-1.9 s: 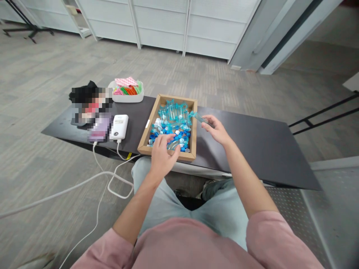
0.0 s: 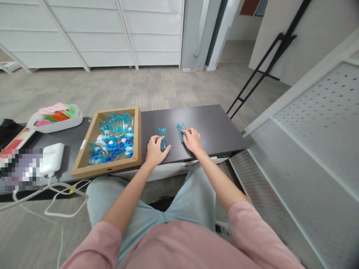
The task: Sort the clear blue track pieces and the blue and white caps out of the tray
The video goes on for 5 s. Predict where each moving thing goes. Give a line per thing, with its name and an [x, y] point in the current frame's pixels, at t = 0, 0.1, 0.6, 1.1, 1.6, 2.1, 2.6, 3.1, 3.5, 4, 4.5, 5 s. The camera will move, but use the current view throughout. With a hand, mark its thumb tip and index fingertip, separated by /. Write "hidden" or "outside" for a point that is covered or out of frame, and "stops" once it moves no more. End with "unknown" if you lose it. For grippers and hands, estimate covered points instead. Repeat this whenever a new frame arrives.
clear blue straight track piece: [182, 132] [185, 130] [216, 113] [218, 110] [218, 110] [218, 110] [219, 109] [210, 114] [194, 131] [191, 130] [190, 129] [209, 117]
clear blue straight track piece: [163, 138] [163, 137] [165, 136] [166, 136] [171, 132] [208, 110] [214, 109] [204, 115] [187, 129] [184, 128] [185, 129] [204, 118]
left hand: [169, 144]/[167, 135] [169, 146]/[168, 137] [169, 145]/[169, 139] [169, 147]/[170, 134] [158, 139]/[157, 128] [161, 140]/[161, 131] [161, 140]/[163, 132] [165, 140]/[166, 136] [172, 145]/[172, 136] [179, 140]/[181, 135] [180, 142]/[183, 136] [181, 141]/[183, 131]
right hand: [185, 135]/[180, 131] [188, 133]/[184, 129] [219, 116]/[215, 114] [207, 118]/[204, 116] [170, 144]/[164, 140] [210, 119]/[205, 115] [213, 117]/[211, 114] [205, 122]/[204, 116] [186, 141]/[182, 133] [187, 139]/[185, 131] [189, 137]/[183, 131] [202, 127]/[204, 124]

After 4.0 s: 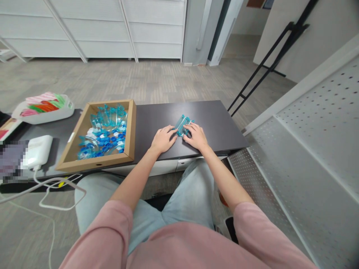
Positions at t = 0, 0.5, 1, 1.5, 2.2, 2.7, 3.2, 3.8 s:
clear blue straight track piece: [187, 126] [187, 125] [208, 113] [217, 103] [220, 106] stops
clear blue straight track piece: [181, 124] [181, 125] [202, 114] [213, 105] [215, 107] stops
clear blue straight track piece: hidden hidden hidden hidden hidden hidden [121, 100] [156, 122]
right hand: [184, 136]/[182, 127] [186, 134]/[180, 127] [200, 123]/[203, 121] [212, 110]/[215, 110] [125, 126]/[125, 121] [112, 124]/[114, 121] [129, 99]/[129, 99] [161, 131]/[161, 128]

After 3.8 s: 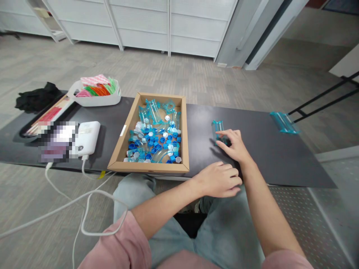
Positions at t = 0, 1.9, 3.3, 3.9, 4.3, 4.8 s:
clear blue straight track piece: [218, 131] [217, 131] [246, 124] [276, 119] stops
clear blue straight track piece: hidden [172, 82] [237, 124] [266, 118] stops
right hand: [216, 142]/[215, 137] [176, 104]/[175, 97] [237, 135]/[237, 130] [268, 126]/[266, 122] [267, 127]/[265, 123] [256, 118]/[256, 116]

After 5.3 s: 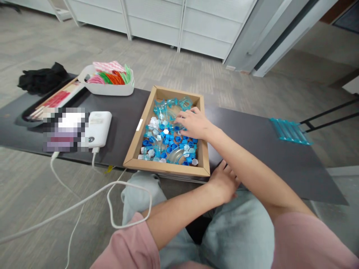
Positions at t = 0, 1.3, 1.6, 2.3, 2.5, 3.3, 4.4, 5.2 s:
clear blue short curved track piece: hidden [204, 118] [207, 119] [239, 124] [239, 129] [256, 151] [326, 182] [333, 185]
left hand: [238, 197]/[240, 182] [204, 137]/[202, 118] [180, 131]/[184, 128] [195, 131]/[186, 127] [230, 156]/[219, 149] [236, 241]/[233, 234] [218, 217]/[214, 215] [223, 215]/[218, 204]
right hand: [179, 130]/[174, 125] [200, 122]/[196, 120] [206, 122]/[198, 120] [237, 126]/[233, 125] [240, 131]/[234, 133] [250, 157]/[250, 147] [329, 191]/[319, 179] [168, 147]/[165, 141]

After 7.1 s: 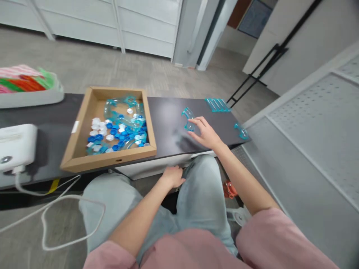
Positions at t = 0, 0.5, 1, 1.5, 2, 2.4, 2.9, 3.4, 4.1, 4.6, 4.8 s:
clear blue short curved track piece: [190, 120] [231, 131] [236, 132] [235, 131] [234, 131] [235, 130] stops
clear blue long curved track piece: hidden [128, 121] [128, 121] [128, 121] [128, 121] [128, 121] [128, 121] [128, 121] [128, 121] [116, 105] [138, 93]
right hand: [188, 132]/[186, 121] [229, 139]/[226, 133] [238, 132]/[234, 129] [235, 130]/[231, 130] [236, 132]/[233, 131] [238, 131]/[234, 131] [234, 134]/[233, 131] [257, 125]/[252, 125] [138, 130]/[133, 122] [127, 110]/[123, 114] [148, 105]/[141, 99]

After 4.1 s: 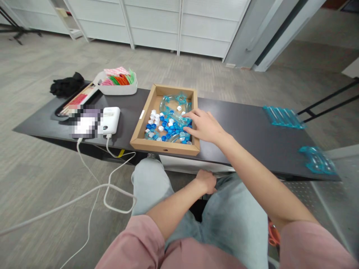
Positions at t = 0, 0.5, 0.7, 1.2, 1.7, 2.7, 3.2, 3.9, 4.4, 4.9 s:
clear blue long curved track piece: [178, 118] [172, 102] [194, 93] [258, 110] [252, 112] [254, 110] stops
clear blue long curved track piece: hidden hidden hidden [188, 110] [188, 110] [188, 110] [188, 113] [222, 102] [227, 126] [237, 112]
left hand: [217, 193]/[215, 184] [219, 189]/[213, 179] [219, 189]/[214, 180] [217, 192]/[213, 185] [218, 193]/[215, 187] [223, 197]/[219, 186] [221, 188]/[218, 181] [220, 189]/[215, 180] [219, 191]/[215, 183] [216, 193]/[211, 185]
right hand: [184, 128]/[181, 119] [180, 107]/[174, 110] [200, 106]/[194, 99] [255, 117]/[254, 112] [250, 118]/[247, 115] [229, 110]/[227, 106] [186, 123]/[186, 116] [222, 110]/[224, 98] [231, 122]/[226, 120] [237, 116]/[231, 112]

